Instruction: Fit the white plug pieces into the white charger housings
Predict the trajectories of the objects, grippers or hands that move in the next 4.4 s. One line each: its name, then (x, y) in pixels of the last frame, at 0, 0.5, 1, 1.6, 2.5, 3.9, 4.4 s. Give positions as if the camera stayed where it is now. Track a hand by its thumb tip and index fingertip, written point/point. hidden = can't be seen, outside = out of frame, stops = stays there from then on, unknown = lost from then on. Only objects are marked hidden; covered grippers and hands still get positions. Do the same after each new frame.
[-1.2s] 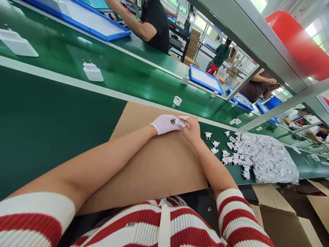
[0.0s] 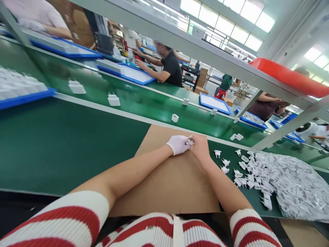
white charger housing: (188, 142) (188, 146) (190, 145) (190, 145) (189, 146) (169, 111) (169, 111)
white plug piece: (191, 142) (191, 147) (194, 146) (194, 145) (193, 146) (169, 108) (169, 108)
left hand: (190, 145)/(187, 145) (190, 148)/(187, 148) (188, 150)/(187, 150) (192, 151)/(189, 150) (191, 151)/(189, 148) (138, 104)/(135, 96) (190, 130)/(192, 115)
right hand: (195, 145)/(189, 141) (195, 147)/(189, 143) (195, 151)/(190, 147) (196, 151)/(190, 146) (196, 150)/(191, 148) (203, 148)/(201, 143) (198, 149)/(195, 143)

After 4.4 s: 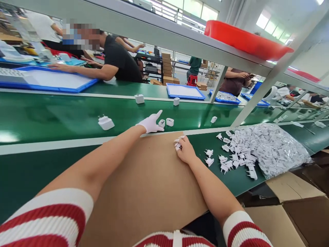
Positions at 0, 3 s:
white plug piece: (178, 145) (179, 138)

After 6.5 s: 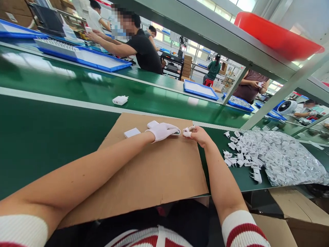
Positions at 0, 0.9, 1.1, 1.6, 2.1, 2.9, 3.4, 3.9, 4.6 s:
white charger housing: (153, 125) (153, 125) (153, 125) (153, 125) (153, 125) (153, 125) (153, 125) (161, 126) (168, 127)
white charger housing: (175, 131) (172, 130) (171, 129) (173, 130) (170, 129) (170, 125) (143, 106) (96, 94) (96, 94)
white plug piece: (187, 133) (186, 134) (186, 134) (185, 134) (175, 128) (174, 124) (143, 101) (110, 92) (110, 92)
white plug piece: hidden hidden hidden hidden (212, 152) (209, 149) (208, 147) (187, 136) (182, 138)
left hand: (177, 130)/(178, 131) (178, 136)/(179, 133) (176, 135)/(178, 131) (179, 138)/(180, 132) (180, 136)/(178, 133) (178, 129)/(173, 130) (150, 109)/(137, 101) unknown
right hand: (182, 136)/(187, 130) (193, 132)/(189, 131) (191, 132)/(189, 128) (184, 136)/(183, 132) (183, 131)/(178, 128) (189, 138)/(188, 127) (205, 147)/(203, 141) (186, 133)/(186, 127) (180, 143)/(182, 136)

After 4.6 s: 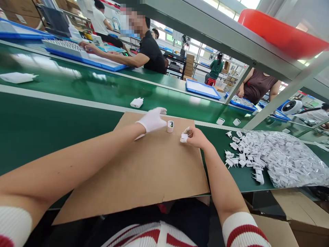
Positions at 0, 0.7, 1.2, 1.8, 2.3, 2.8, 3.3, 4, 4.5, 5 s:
white charger housing: (170, 126) (175, 130) (173, 129) (172, 128) (176, 126) (153, 113) (114, 91) stops
white charger housing: (220, 121) (220, 121) (220, 121) (220, 121) (220, 121) (220, 121) (195, 108) (181, 122) (186, 124) (145, 106)
white plug piece: (184, 138) (183, 132) (172, 125) (172, 125) (180, 125) (153, 109) (111, 85) stops
white plug piece: hidden hidden hidden hidden hidden hidden (209, 122) (184, 122) (188, 125) (146, 103)
left hand: (167, 125)/(166, 115) (178, 135)/(177, 130) (182, 135)/(178, 134) (181, 135)/(181, 131) (179, 131)/(174, 131) (172, 105)/(161, 101) (186, 117)/(186, 114) (187, 133)/(183, 133) (186, 134)/(182, 134) unknown
right hand: (182, 143)/(183, 135) (185, 133)/(184, 129) (182, 131)/(175, 129) (185, 132)/(178, 132) (194, 125)/(195, 117) (220, 135)/(219, 132) (202, 128)/(202, 120) (189, 130)/(181, 127) (188, 129)/(185, 122) (221, 134)/(221, 134)

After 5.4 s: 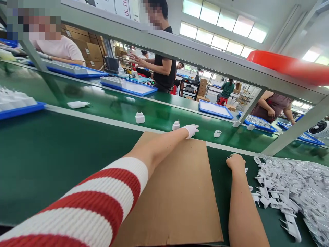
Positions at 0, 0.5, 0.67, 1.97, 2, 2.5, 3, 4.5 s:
white charger housing: (214, 145) (198, 150) (196, 155) (185, 131) (183, 129) (171, 124) stops
white charger housing: (217, 134) (217, 134) (217, 134) (217, 134) (217, 134) hidden hidden (189, 155)
white plug piece: hidden (214, 151) (210, 154) (186, 129) (185, 126) (171, 120) stops
white plug piece: hidden hidden hidden hidden hidden (217, 153) (207, 148) (199, 149)
left hand: (190, 139)/(199, 132) (196, 153)/(196, 151) (196, 158)/(197, 154) (191, 135)/(188, 135) (189, 132)/(186, 133) (191, 125)/(190, 115) unknown
right hand: (229, 161)/(230, 158) (207, 147)/(210, 145) (202, 147)/(204, 147) (229, 165)/(234, 158) (230, 166)/(234, 160) (217, 154)/(214, 150) (203, 147)/(204, 147) (194, 148)/(198, 147)

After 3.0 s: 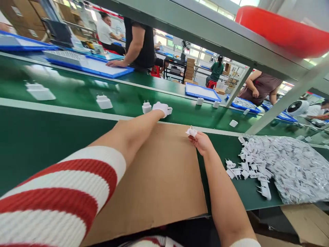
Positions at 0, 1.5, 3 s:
white charger housing: hidden (165, 142) (127, 122)
white plug piece: (192, 132) (183, 135) (162, 112)
right hand: (188, 132)/(189, 132) (178, 134)/(182, 133) (223, 165)/(235, 158)

